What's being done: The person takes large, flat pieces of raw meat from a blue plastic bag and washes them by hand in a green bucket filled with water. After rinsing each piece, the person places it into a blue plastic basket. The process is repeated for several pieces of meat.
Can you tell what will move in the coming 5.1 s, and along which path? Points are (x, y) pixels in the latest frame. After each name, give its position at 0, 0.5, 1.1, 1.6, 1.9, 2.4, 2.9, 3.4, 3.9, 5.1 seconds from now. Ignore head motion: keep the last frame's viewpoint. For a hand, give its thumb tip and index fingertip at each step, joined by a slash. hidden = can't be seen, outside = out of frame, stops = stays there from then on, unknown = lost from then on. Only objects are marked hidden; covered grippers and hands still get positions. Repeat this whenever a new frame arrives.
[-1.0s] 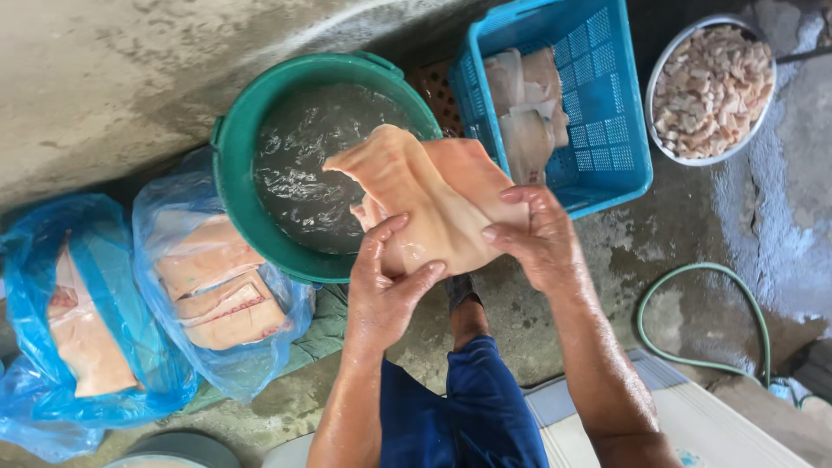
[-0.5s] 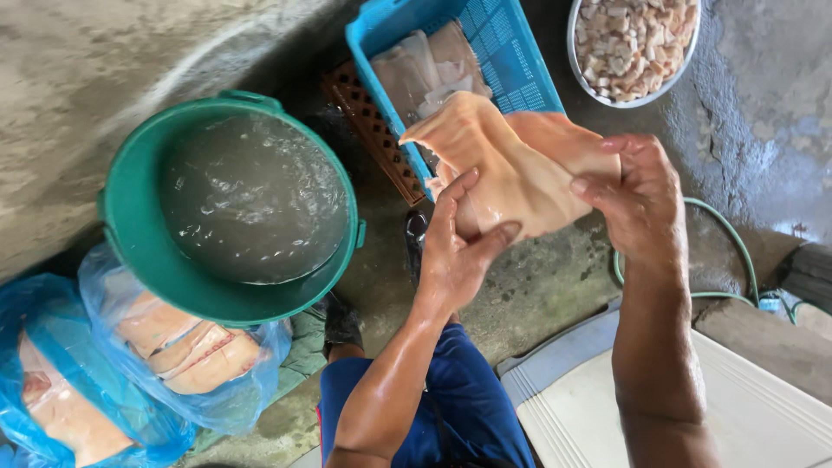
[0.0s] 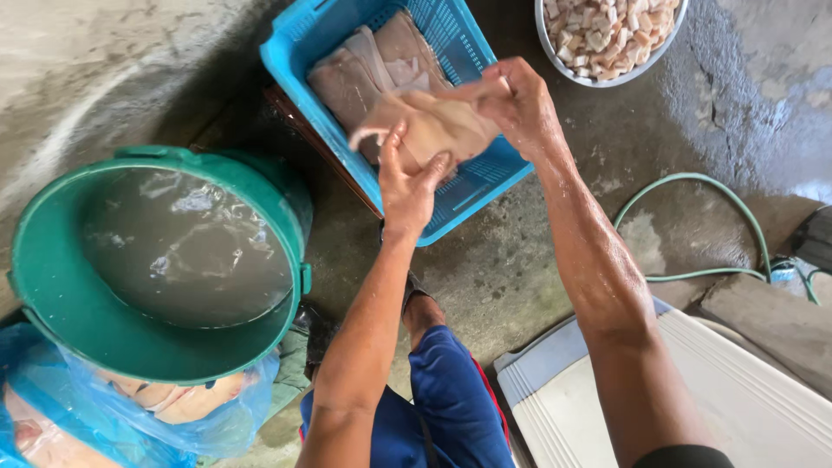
blue plastic basket: (403, 110) (399, 117) (400, 115) (233, 197) stops
rectangular slab of raw pork skin: hidden hidden hidden hidden hidden hidden hidden (250, 228) (222, 258) (278, 283)
left hand: (444, 159)/(407, 124) (475, 198)/(458, 166) (448, 171)/(441, 133) (224, 247)/(183, 229) (213, 268)/(178, 267) (234, 244)/(222, 241) (237, 238)/(229, 237) (233, 227)/(233, 231) (176, 257)/(201, 235) (238, 241)/(227, 245)
right hand: (481, 104)/(490, 80) (506, 165)/(509, 146) (455, 168)/(455, 149) (252, 245)/(240, 221) (256, 214)/(264, 175) (267, 217)/(272, 187) (281, 199)/(282, 174) (232, 213)/(225, 188) (219, 280)/(207, 239) (279, 342)/(266, 318)

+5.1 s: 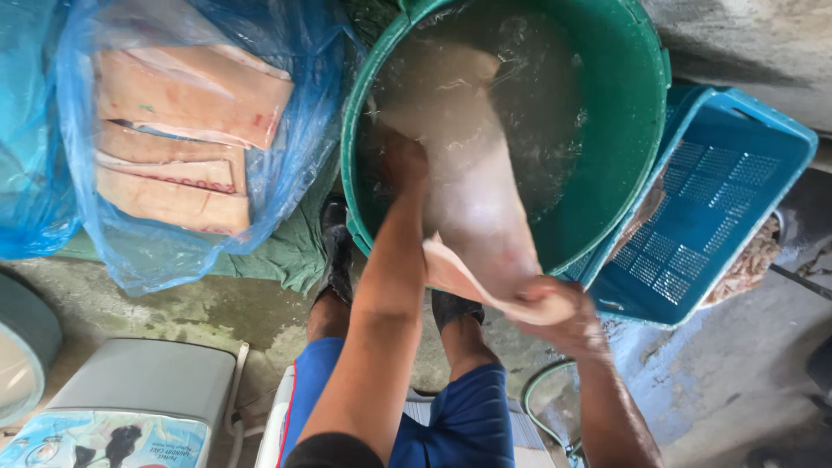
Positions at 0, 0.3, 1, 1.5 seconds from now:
rectangular slab of raw pork skin: (484, 234) (488, 192) (452, 165) (470, 166)
pale slab of raw pork skin: (449, 78) (449, 78) (466, 69) (460, 58)
left hand: (426, 136)/(404, 124) (460, 186)/(467, 191) (458, 192)/(452, 196) (452, 196)/(445, 200)
right hand: (517, 313)/(522, 281) (534, 168)/(545, 141) (487, 74)/(491, 67) (486, 106)/(535, 63)

